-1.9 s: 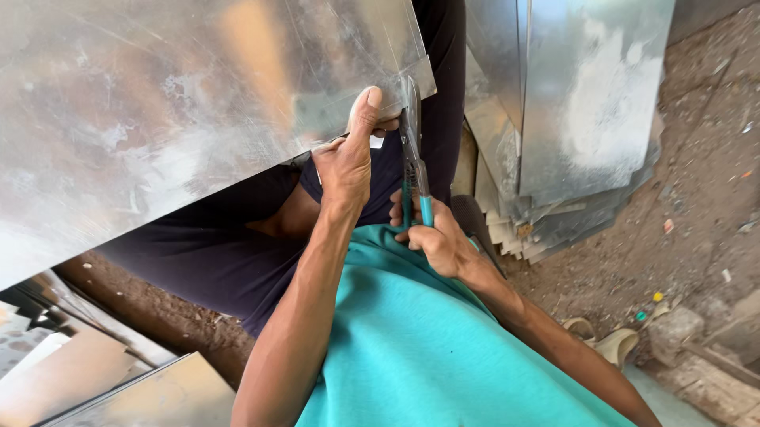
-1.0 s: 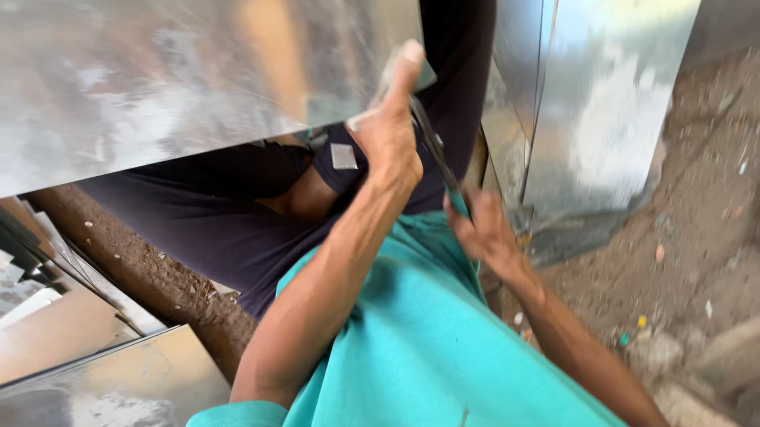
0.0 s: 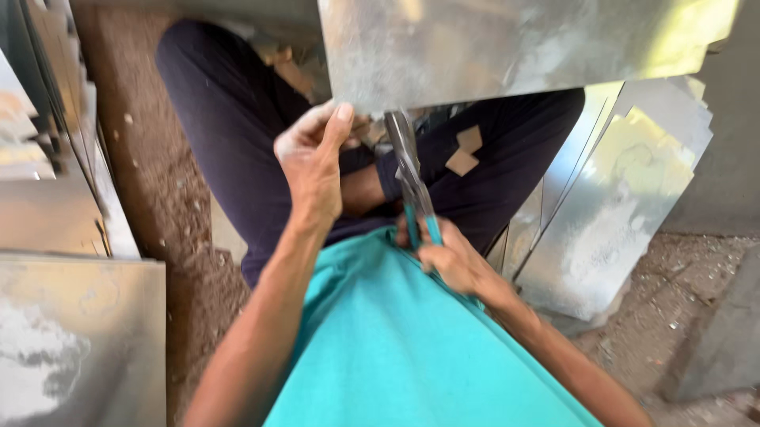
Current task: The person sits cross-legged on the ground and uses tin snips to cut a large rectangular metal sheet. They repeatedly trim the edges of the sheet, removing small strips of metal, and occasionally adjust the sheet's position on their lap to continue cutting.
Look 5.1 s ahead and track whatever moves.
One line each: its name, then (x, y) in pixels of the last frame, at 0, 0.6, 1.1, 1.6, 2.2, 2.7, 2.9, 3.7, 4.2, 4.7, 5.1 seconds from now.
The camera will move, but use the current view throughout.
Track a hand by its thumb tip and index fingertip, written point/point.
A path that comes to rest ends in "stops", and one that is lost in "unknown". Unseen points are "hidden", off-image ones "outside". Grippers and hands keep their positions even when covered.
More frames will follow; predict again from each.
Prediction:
tin snips with teal handles: (411, 180) (397, 161) (428, 184) (457, 161) (458, 159) (444, 166) (440, 169) (389, 158) (415, 178) (484, 169) (485, 167)
large rectangular metal sheet: (517, 36) (510, 38) (382, 27) (313, 31) (301, 29) (275, 21) (285, 27) (441, 34) (397, 30) (363, 25) (363, 30)
left hand: (347, 99)/(353, 97) (348, 114)/(350, 109) (331, 56)/(349, 69) (445, 97)/(444, 96) (431, 84)/(425, 85) (318, 90)/(301, 80) (177, 73)/(184, 68) (332, 114)/(332, 110) (328, 40)/(342, 91) (497, 102)/(492, 104) (491, 109)/(486, 106)
right hand: (423, 254)/(399, 226) (406, 231)/(399, 225) (452, 243)/(431, 227) (443, 221)/(428, 191) (472, 213)/(465, 209) (454, 219)/(452, 218) (444, 227)/(439, 230) (402, 225)/(390, 213) (439, 243)/(420, 227) (467, 227)/(453, 197) (468, 223)/(456, 210)

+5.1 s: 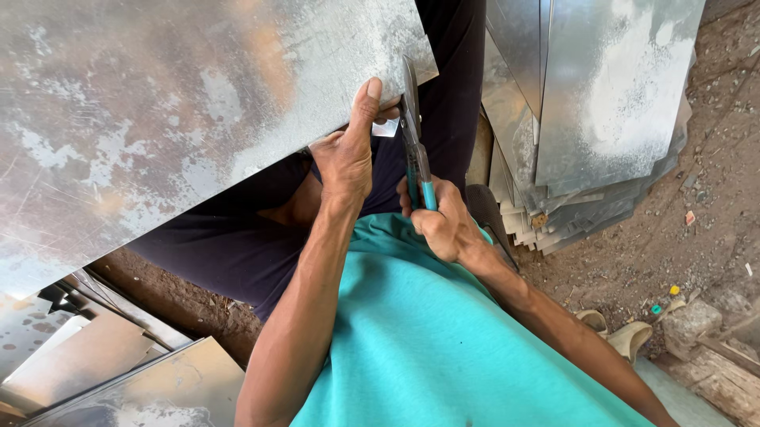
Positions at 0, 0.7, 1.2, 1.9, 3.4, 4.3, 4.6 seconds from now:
tin snips with teal handles: (414, 147) (434, 157) (401, 159) (417, 165) (294, 170) (379, 133) (380, 129)
large rectangular metal sheet: (190, 101) (100, 86) hidden hidden hidden hidden hidden
large rectangular metal sheet: hidden hidden outside outside outside (148, 113) (147, 117)
left hand: (378, 94)/(379, 86) (378, 101)/(344, 86) unknown
right hand: (419, 218)/(407, 204) (443, 211)/(439, 207) (428, 212)/(422, 212) (434, 220)/(428, 218) (337, 232)/(342, 232) (400, 210)/(382, 182) (393, 197)/(389, 197)

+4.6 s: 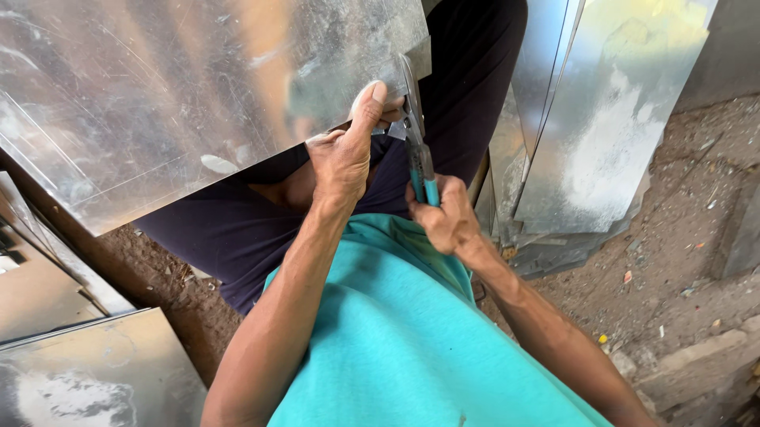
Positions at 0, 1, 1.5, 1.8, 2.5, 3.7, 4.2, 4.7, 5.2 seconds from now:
tin snips with teal handles: (418, 142) (378, 178) (328, 184) (336, 178) (438, 163) (461, 148) (410, 160) (336, 175) (338, 172)
large rectangular metal sheet: (196, 81) (320, 11) (347, 17) (351, 19) (211, 73) (191, 58) (237, 41) outside (380, 6)
left hand: (373, 98)/(374, 86) (205, 168)/(207, 162) (238, 160)/(240, 151) (232, 149)/(236, 146) (387, 91)/(395, 90) (425, 104)/(420, 88) (126, 164)/(141, 162) (246, 149)/(247, 139) (212, 100)/(223, 118)
right hand: (419, 207)/(412, 206) (409, 239)/(392, 224) (360, 254)/(340, 226) (365, 238)/(364, 236) (435, 236)/(415, 203) (459, 208)/(456, 203) (428, 221)/(422, 219) (369, 250)/(348, 220) (365, 230)/(370, 231)

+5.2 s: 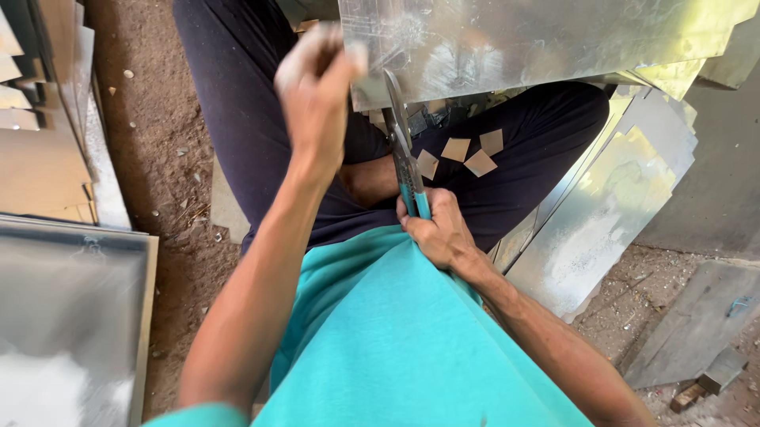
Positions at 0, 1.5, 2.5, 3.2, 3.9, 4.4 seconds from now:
tin snips with teal handles: (405, 157) (475, 157) (409, 163) (407, 154) (481, 178) (486, 173)
large rectangular metal sheet: (528, 36) outside (507, 33) (496, 33) (378, 18) (380, 24)
left hand: (365, 35)/(360, 56) (437, 57)/(425, 74) (369, 95)/(368, 91) (363, 26)/(356, 60) (502, 113)/(498, 107) (498, 119)/(496, 112)
right hand: (407, 218)/(406, 222) (486, 211)/(483, 208) (409, 239)/(391, 211) (409, 211)/(409, 213) (460, 234)/(447, 206) (464, 223)/(456, 224)

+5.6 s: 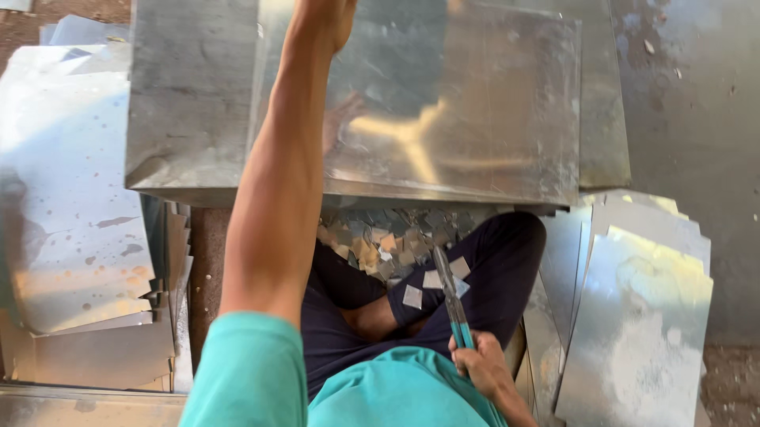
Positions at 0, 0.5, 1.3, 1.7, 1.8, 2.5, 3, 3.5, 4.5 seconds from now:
tin snips with teal handles: (452, 301) (442, 311) (405, 287) (400, 280) (403, 279) (458, 291) (462, 284) (468, 287) (405, 289)
large rectangular metal sheet: (427, 101) (427, 101) (464, 168) (459, 180) (461, 180) (325, 194) (344, 207) (334, 204) (434, 199)
left hand: (387, 2)/outside (333, 191)/(310, 166) (358, 246)/(361, 241) (360, 246)/(361, 241) (360, 247)/(361, 244) (409, 236)/(413, 237) (437, 242)/(437, 237) (417, 224)/(418, 227) (356, 248)/(358, 246)
right hand: (458, 357)/(454, 355) (457, 363)/(455, 361) (416, 348)/(399, 327) (409, 339)/(400, 323) (412, 334)/(410, 332) (457, 346)/(442, 324) (459, 338)/(448, 318) (491, 327)/(492, 327) (417, 349)/(401, 330)

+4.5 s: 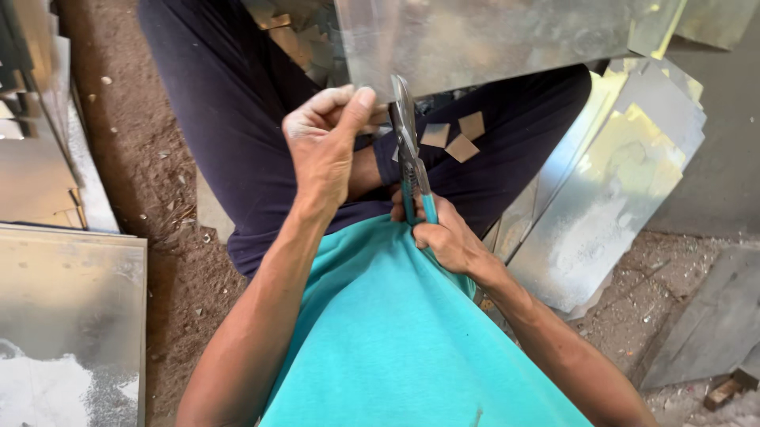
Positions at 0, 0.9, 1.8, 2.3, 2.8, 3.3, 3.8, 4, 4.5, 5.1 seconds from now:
tin snips with teal handles: (411, 163) (441, 174) (483, 163) (471, 168) (459, 173) (413, 166) (409, 149) (409, 149) (476, 173) (480, 157)
large rectangular metal sheet: (499, 36) (413, 26) (350, 33) (290, 10) outside (525, 10) (526, 21) (525, 22) outside (346, 25)
left hand: (362, 97)/(363, 94) (351, 38)/(368, 79) (489, 100)/(483, 94) (472, 69)/(453, 72) outside (349, 80)/(348, 79) (359, 95)/(361, 88) (352, 35)/(359, 45) (436, 76)/(437, 79) (478, 97)/(472, 90)
right hand: (420, 236)/(397, 210) (455, 228)/(437, 215) (467, 219)/(455, 207) (475, 213)/(472, 210) (461, 225)/(461, 225) (426, 238)/(404, 211) (419, 216)/(405, 204) (414, 209)/(413, 214) (469, 234)/(453, 202) (470, 212)/(458, 204)

